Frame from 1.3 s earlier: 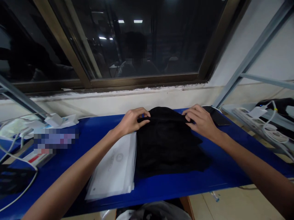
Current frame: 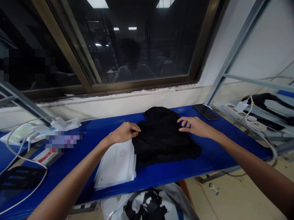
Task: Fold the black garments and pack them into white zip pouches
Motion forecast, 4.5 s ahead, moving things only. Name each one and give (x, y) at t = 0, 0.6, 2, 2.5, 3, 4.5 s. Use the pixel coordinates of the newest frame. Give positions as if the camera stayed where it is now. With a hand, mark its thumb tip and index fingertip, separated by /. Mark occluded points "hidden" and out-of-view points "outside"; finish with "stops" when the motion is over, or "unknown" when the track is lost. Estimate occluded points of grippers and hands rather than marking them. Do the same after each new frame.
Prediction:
black fabric garment: (160, 133) (161, 134) (157, 138) (157, 134) (159, 131) (151, 129)
left hand: (138, 132)/(142, 134) (156, 135)/(159, 129) unknown
right hand: (179, 127)/(179, 124) (171, 132)/(165, 128) (155, 130)/(154, 130) (151, 132)/(145, 123) (155, 125)/(151, 121) (159, 123)/(159, 123)

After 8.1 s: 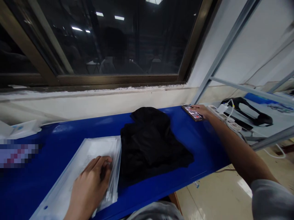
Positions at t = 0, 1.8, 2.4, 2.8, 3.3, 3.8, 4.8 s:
black fabric garment: (151, 144) (151, 144) (151, 144) (150, 137) (146, 138) (140, 110) (139, 106)
white ROCKBROS zip pouch: (90, 165) (87, 170) (100, 101) (104, 99) (119, 104) (123, 90) (105, 115)
left hand: (107, 164)/(110, 163) (104, 163)/(108, 161) (107, 110)/(102, 94) (108, 110)/(106, 90) (110, 107)/(122, 103) (120, 117)/(129, 94) (130, 129)/(140, 101)
right hand: (188, 109)/(190, 107) (197, 109)/(193, 105) (148, 143)/(145, 128) (153, 135)/(145, 122) (150, 141)/(140, 134) (144, 104)/(137, 86) (134, 110)/(127, 102)

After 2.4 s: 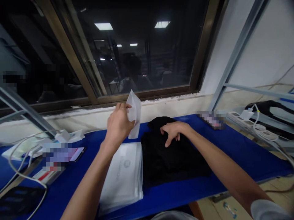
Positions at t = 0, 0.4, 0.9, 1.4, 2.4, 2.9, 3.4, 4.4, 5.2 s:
black fabric garment: (165, 147) (168, 142) (165, 142) (159, 119) (158, 115) hidden hidden hidden hidden
white ROCKBROS zip pouch: (134, 113) (134, 111) (144, 113) (148, 103) (137, 121) (144, 114) (155, 118) (143, 106) (150, 113)
left hand: (133, 119)/(130, 108) (133, 119)/(132, 104) (134, 117)/(142, 113) (141, 124)/(148, 106) (150, 134)/(157, 111) (144, 114)/(141, 106) (159, 122)/(153, 109) (146, 114)/(140, 106) (153, 120)/(149, 111)
right hand: (166, 148)/(162, 134) (170, 140)/(162, 129) (168, 146)/(158, 140) (161, 113)/(154, 100) (153, 119)/(147, 112) (154, 114)/(153, 107) (153, 110)/(151, 104) (156, 119)/(151, 105) (155, 115)/(154, 109)

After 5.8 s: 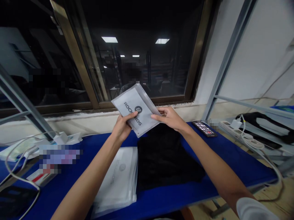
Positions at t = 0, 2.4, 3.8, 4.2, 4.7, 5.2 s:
white ROCKBROS zip pouch: (137, 111) (146, 135) (138, 131) (141, 123) (125, 125) (127, 135)
left hand: (137, 111)/(134, 108) (145, 120)/(145, 122) (130, 112)/(129, 114) (135, 111)/(132, 107) (121, 120)/(120, 120) (134, 133)/(129, 128)
right hand: (151, 116)/(150, 115) (194, 124)/(202, 120) (158, 110)/(158, 108) (151, 113)/(154, 121) (154, 112)/(154, 112) (155, 113)/(153, 115)

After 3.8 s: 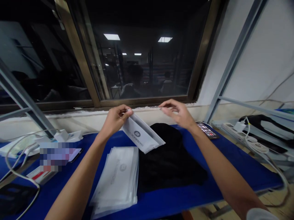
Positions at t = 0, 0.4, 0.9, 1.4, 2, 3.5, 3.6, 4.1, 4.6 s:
white ROCKBROS zip pouch: (142, 133) (148, 125) (127, 125) (128, 135) stops
black fabric garment: (169, 159) (169, 159) (169, 159) (169, 159) (169, 159) (168, 147) (170, 147) (171, 153) (168, 153)
left hand: (133, 112)/(132, 114) (137, 110)/(134, 106) (123, 119)/(122, 119) (135, 132)/(130, 127) (144, 126)/(144, 122) (162, 127)/(160, 128) (167, 140)/(166, 138) (162, 140)/(161, 138) (152, 143)/(156, 136)
right hand: (161, 111)/(161, 108) (154, 113)/(157, 122) (157, 112)/(156, 112) (158, 113)/(156, 115) (167, 128)/(164, 123) (172, 132)/(166, 127) (174, 129)/(167, 128) (176, 137)/(166, 133) (176, 134)/(172, 135)

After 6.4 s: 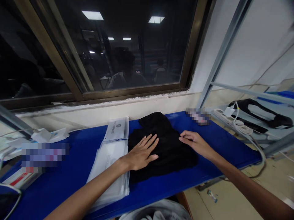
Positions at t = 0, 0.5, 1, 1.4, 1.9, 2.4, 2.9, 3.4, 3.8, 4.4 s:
black fabric garment: (160, 145) (161, 145) (160, 143) (158, 144) (150, 148) (147, 148) (149, 147) (162, 147) stops
left hand: (157, 157)/(160, 141) (154, 145)/(153, 139) (149, 138)/(155, 134) (148, 165)/(156, 153) (149, 167)/(154, 161) (134, 150)/(139, 136) (132, 136)/(133, 128) (140, 153)/(146, 147) (135, 149)/(142, 148) (144, 155)/(155, 149)
right hand: (178, 139)/(180, 141) (170, 141)/(168, 136) (178, 136)/(172, 133) (181, 142)/(171, 144) (137, 147)/(129, 138) (151, 156)/(148, 142) (156, 139)/(147, 123) (181, 140)/(182, 141) (188, 146)/(189, 151) (180, 155)/(169, 145)

